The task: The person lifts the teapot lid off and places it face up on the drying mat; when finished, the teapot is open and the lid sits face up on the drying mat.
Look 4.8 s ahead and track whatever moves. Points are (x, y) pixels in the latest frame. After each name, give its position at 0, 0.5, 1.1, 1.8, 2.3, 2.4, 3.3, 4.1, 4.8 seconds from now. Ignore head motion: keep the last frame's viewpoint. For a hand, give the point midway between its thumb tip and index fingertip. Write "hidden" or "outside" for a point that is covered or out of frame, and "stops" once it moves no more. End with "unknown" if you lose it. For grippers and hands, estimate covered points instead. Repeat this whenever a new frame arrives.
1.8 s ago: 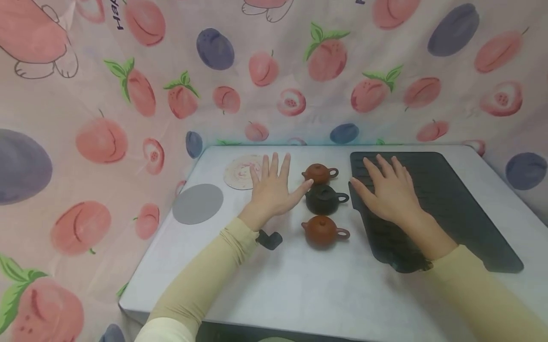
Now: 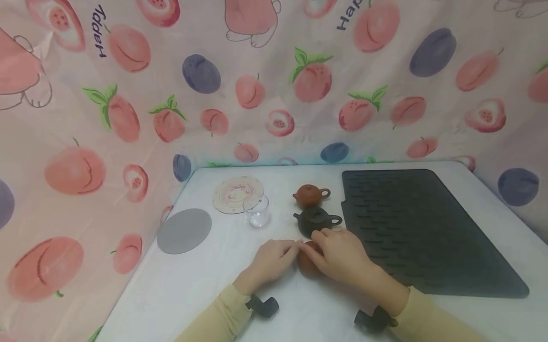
brown clay teapot lid: (313, 247) (313, 246) (319, 240) (323, 235) (324, 232) (325, 231) (328, 230) stops
right hand: (312, 248) (313, 247) (322, 233) (318, 224) (318, 220) (319, 220) (317, 235) (319, 235) (321, 232)

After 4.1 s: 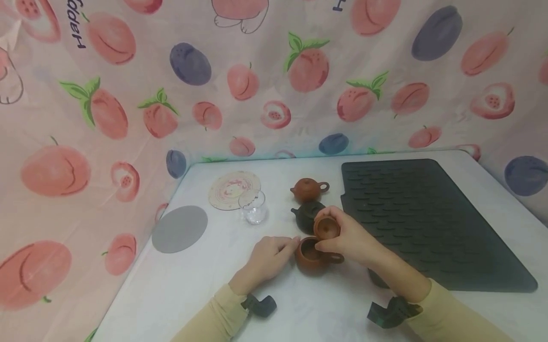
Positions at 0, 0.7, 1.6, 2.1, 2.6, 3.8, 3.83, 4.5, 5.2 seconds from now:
brown clay teapot lid: (327, 228) (329, 226) (334, 220) (337, 217) (342, 212) (358, 202) (359, 202) (371, 199) (384, 194)
right hand: (317, 232) (319, 229) (326, 222) (328, 218) (332, 214) (347, 205) (347, 205) (359, 199) (372, 195)

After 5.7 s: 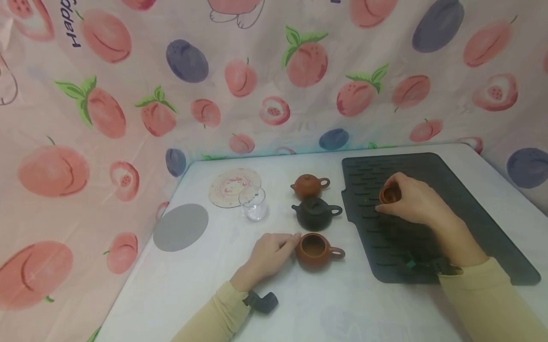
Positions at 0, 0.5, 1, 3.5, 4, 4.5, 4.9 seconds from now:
brown clay teapot lid: (390, 195) (399, 198) (411, 198) (455, 200) stops
right hand: (382, 197) (389, 202) (401, 202) (453, 203) (454, 202) (450, 201) (450, 200)

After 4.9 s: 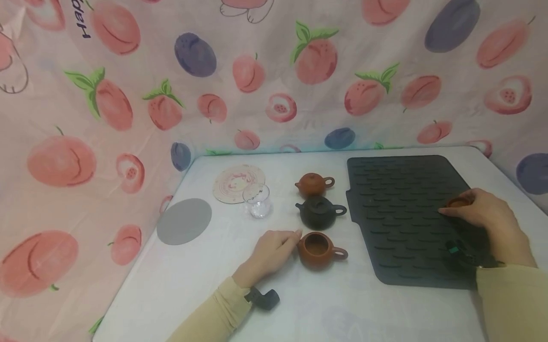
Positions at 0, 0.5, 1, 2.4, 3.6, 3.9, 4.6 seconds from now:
left hand: (298, 241) (299, 237) (292, 229) (300, 208) stops
right hand: (457, 204) (456, 202) (435, 186) (320, 204) (317, 206) stops

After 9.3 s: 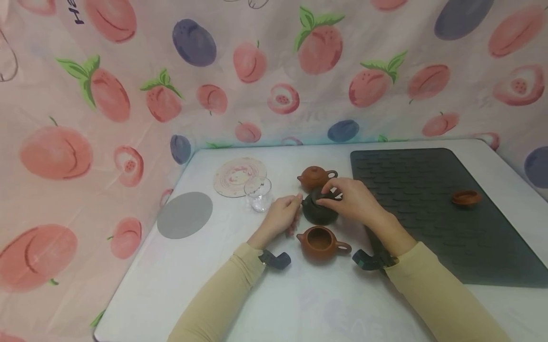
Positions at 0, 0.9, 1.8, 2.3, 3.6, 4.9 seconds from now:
black teapot lid: (326, 195) (327, 193) (331, 187) (333, 185) (335, 182) (336, 181)
right hand: (322, 198) (324, 200) (331, 192) (332, 188) (331, 173) (327, 182)

